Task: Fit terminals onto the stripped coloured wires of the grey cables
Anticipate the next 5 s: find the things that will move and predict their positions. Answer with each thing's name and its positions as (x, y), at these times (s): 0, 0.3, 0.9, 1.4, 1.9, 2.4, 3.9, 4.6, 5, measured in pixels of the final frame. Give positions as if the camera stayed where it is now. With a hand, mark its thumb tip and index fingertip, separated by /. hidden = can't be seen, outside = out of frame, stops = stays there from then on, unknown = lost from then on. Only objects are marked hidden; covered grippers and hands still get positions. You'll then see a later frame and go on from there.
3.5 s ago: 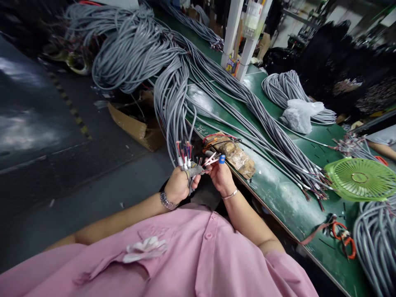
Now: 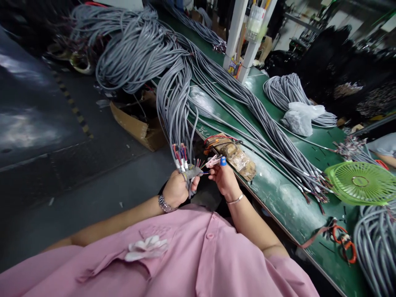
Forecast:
left hand: (198, 170)/(198, 173) (200, 172)/(201, 178) (201, 173)/(200, 178) (199, 170)/(200, 174) (202, 169)/(200, 174) (198, 171)/(199, 175) (201, 173)/(199, 178) (207, 189)/(201, 197) (202, 177)/(201, 181)
right hand: (222, 158)/(212, 163) (221, 157)/(212, 160) (226, 156)/(212, 160) (221, 157)/(213, 161) (220, 156)/(215, 161) (221, 157)/(213, 160) (225, 155)/(214, 160) (204, 179)/(204, 179) (207, 178)/(207, 177)

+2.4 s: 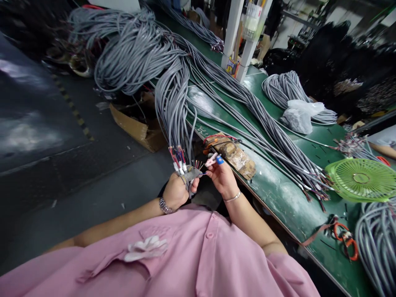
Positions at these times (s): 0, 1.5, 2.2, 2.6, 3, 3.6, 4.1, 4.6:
left hand: (197, 171)/(198, 175) (200, 172)/(198, 178) (206, 189)/(201, 196) (202, 176)/(201, 180) (201, 177)/(200, 182) (197, 171)/(199, 175) (202, 172)/(203, 175) (202, 173)/(202, 176)
right hand: (220, 156)/(212, 159) (224, 154)/(213, 159) (203, 178)/(204, 179) (206, 177)/(206, 176) (203, 174)/(205, 176) (218, 164)/(212, 168) (221, 156)/(209, 160) (225, 155)/(211, 160)

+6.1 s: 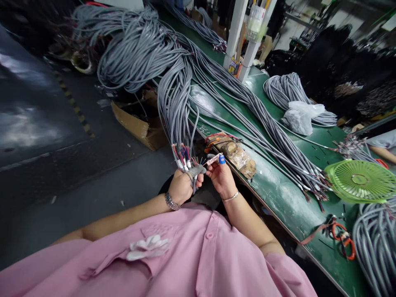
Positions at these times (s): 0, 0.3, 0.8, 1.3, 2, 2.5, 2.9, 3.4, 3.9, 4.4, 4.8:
bunch of grey cables with stripped coloured wires: (177, 130) (177, 130) (177, 130) (178, 132) (177, 141) (177, 150) (177, 152) (176, 142) (178, 139) (177, 136) (171, 132)
left hand: (202, 167)/(202, 170) (202, 167)/(202, 169) (201, 168)/(201, 172) (201, 172)/(202, 174) (189, 169)/(197, 170) (204, 201)/(206, 198) (203, 206)/(205, 204) (161, 178)/(162, 182) (202, 193)/(206, 192) (156, 165)/(168, 170) (165, 167)/(173, 174)
right hand: (221, 156)/(212, 159) (219, 155)/(212, 157) (223, 156)/(214, 159) (224, 163)/(216, 167) (221, 183)/(217, 180) (208, 191)/(206, 184) (200, 197)/(200, 192) (228, 180)/(224, 176) (207, 181)/(206, 177) (188, 198)/(187, 187) (184, 206)/(181, 201)

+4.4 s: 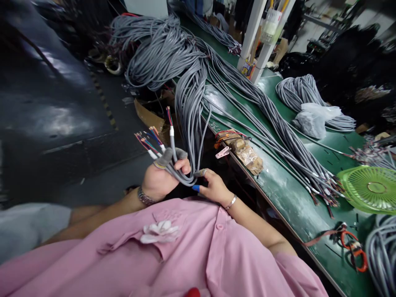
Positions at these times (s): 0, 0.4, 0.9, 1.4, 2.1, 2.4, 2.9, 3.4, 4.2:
bunch of grey cables with stripped coloured wires: (191, 128) (186, 125) (185, 121) (190, 122) (194, 125) (193, 125) (192, 127) (192, 125) (192, 123)
left hand: (173, 151)/(182, 156) (180, 155)/(185, 162) (174, 154)/(179, 158) (206, 162)/(207, 165) (215, 180)/(209, 183) (211, 172)/(206, 178) (213, 177)/(208, 181) (208, 170)/(206, 173) (206, 166)/(203, 170)
right hand: (197, 187)/(196, 177) (193, 193)/(191, 188) (205, 182)/(200, 181) (201, 190)/(199, 189) (210, 171)/(213, 171) (211, 169)/(213, 169) (211, 169)/(213, 171) (210, 169)/(213, 171) (219, 166)/(216, 171)

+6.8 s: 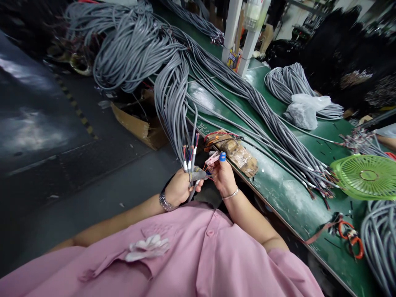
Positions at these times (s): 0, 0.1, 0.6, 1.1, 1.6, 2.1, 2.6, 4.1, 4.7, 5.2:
left hand: (205, 174)/(202, 179) (205, 173)/(202, 178) (205, 173)/(201, 177) (202, 175)/(199, 179) (204, 171)/(201, 175) (202, 173)/(199, 176) (201, 170)/(199, 173) (198, 175)/(196, 178) (202, 190)/(199, 195) (199, 183)/(197, 184)
right hand: (223, 152)/(213, 157) (223, 152)/(213, 157) (223, 153)/(214, 158) (220, 155)/(212, 156) (220, 152)/(213, 156) (226, 152)/(213, 155) (221, 153)/(212, 156) (219, 158)/(208, 166) (200, 181)/(203, 183) (214, 173)/(211, 174)

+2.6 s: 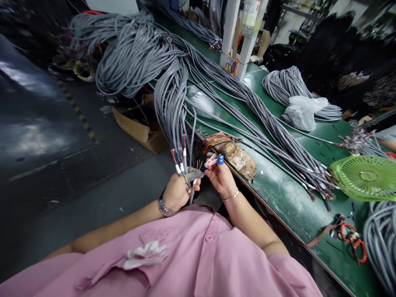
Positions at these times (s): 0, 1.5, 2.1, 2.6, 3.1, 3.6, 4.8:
left hand: (199, 173)/(198, 176) (196, 178)/(194, 181) (201, 193)/(197, 198) (198, 186)/(196, 187) (199, 187)/(197, 189) (194, 179)/(193, 181) (203, 174)/(201, 178)
right hand: (219, 156)/(211, 158) (218, 161)/(207, 169) (198, 184)/(201, 185) (213, 176)/(209, 177) (196, 180)/(199, 181) (202, 175)/(202, 177) (221, 155)/(211, 159)

